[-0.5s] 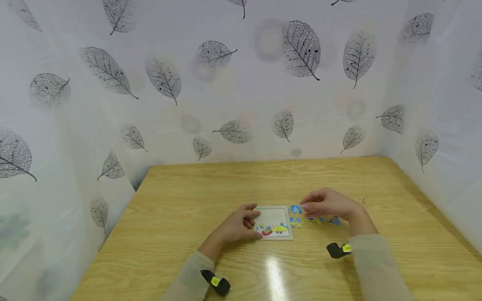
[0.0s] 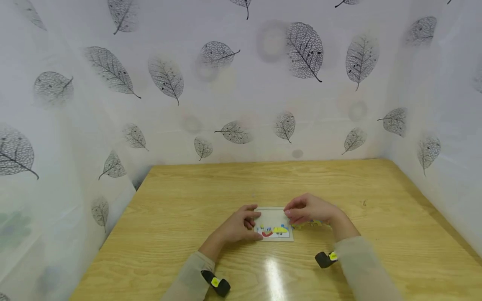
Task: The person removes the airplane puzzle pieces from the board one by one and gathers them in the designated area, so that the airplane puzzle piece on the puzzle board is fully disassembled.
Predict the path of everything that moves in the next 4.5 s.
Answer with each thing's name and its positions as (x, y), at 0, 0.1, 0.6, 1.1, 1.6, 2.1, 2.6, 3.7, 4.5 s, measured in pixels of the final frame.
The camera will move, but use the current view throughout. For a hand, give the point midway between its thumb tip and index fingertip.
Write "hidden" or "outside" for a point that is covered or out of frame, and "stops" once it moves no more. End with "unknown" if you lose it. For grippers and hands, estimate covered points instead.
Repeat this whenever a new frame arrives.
white puzzle piece with red patch: (264, 232) (264, 232) (264, 232) (262, 232) (264, 231) (268, 230) (280, 227) (301, 238) (299, 238)
right hand: (286, 214) (283, 216) (267, 224) (262, 228) (263, 226) (271, 226) (284, 224) (303, 232) (285, 223)

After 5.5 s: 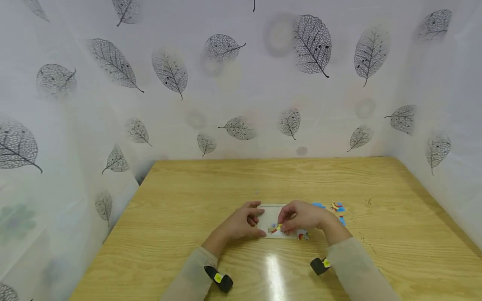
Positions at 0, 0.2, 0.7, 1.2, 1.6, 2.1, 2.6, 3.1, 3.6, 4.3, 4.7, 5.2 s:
yellow, red and white puzzle piece: (276, 229) (276, 229) (276, 229) (288, 226) (298, 224) (312, 228) (321, 231) stops
right hand: (281, 229) (280, 228) (280, 228) (291, 224) (302, 222) (317, 225) (325, 228) (324, 228) (307, 224) (287, 227) stops

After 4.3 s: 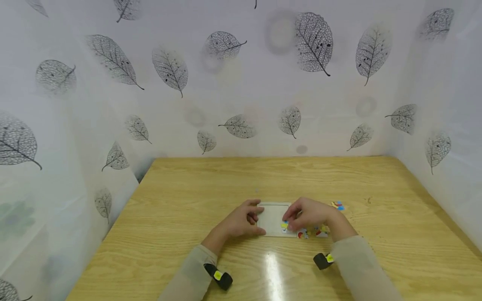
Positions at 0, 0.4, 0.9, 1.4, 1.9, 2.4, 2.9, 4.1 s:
white, yellow and blue corner puzzle piece: (286, 227) (286, 227) (286, 226) (292, 223) (305, 225) (321, 226) (334, 227) (341, 230)
right hand: (286, 225) (286, 226) (287, 223) (294, 222) (307, 223) (322, 224) (336, 225) (347, 232)

